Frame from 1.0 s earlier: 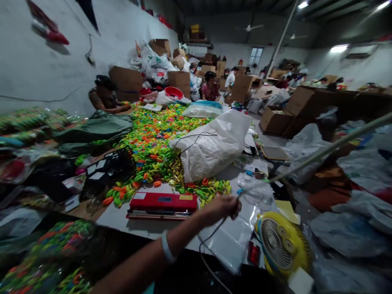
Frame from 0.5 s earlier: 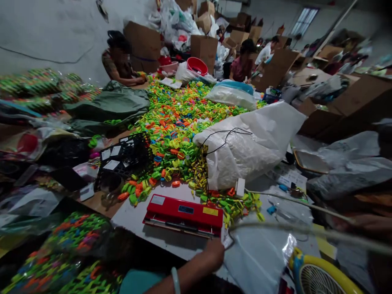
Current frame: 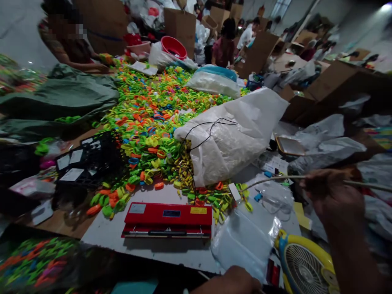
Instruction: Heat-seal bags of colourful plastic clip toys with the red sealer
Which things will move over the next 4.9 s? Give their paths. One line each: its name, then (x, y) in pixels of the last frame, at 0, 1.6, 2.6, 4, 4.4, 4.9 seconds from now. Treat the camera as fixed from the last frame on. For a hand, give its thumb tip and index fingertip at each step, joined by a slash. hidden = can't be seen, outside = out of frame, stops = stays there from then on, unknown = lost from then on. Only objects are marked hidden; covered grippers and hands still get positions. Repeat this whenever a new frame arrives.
black power cord: (205, 123) (205, 123) (208, 123) (204, 132) stops
grey extension cable with socket block: (269, 180) (247, 175) (244, 166) (249, 178) stops
right hand: (335, 173)/(321, 177) (249, 169)/(250, 168) unknown

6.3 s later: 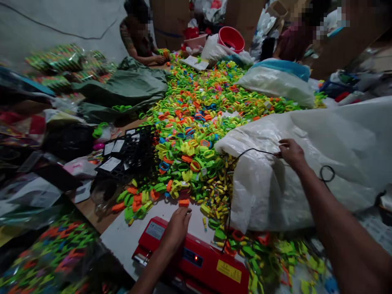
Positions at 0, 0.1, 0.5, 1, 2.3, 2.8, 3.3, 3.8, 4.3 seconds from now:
red heat sealer: (192, 261) (192, 261) (196, 266) (195, 265) (180, 262) stops
black power cord: (276, 154) (270, 155) (278, 144) (268, 186) stops
large white plastic sack of yellow parts: (297, 167) (297, 167) (297, 167) (297, 167) (273, 160) (276, 147) (288, 148) (297, 152) (297, 152)
small heap of colourful plastic clip toys: (266, 257) (266, 257) (266, 257) (266, 257) (266, 257) (266, 257) (266, 257) (251, 238) (258, 212)
left hand: (190, 213)/(193, 212) (187, 212)/(190, 212) (147, 235)/(149, 226) (145, 280)/(142, 274) (221, 208)/(228, 193) unknown
right hand: (280, 148)/(278, 143) (268, 155)/(266, 146) (274, 144)/(277, 143) outside unknown

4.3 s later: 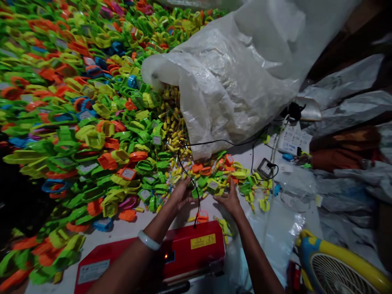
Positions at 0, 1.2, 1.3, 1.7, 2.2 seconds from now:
red heat sealer: (158, 261) (158, 261) (158, 261) (158, 261) (175, 252)
small heap of colourful plastic clip toys: (217, 175) (224, 173) (224, 174) (221, 169) (232, 180)
right hand: (217, 193)/(230, 178) (226, 192)/(228, 188) (224, 196)/(225, 191) (200, 182)/(194, 178) (228, 251)/(228, 238)

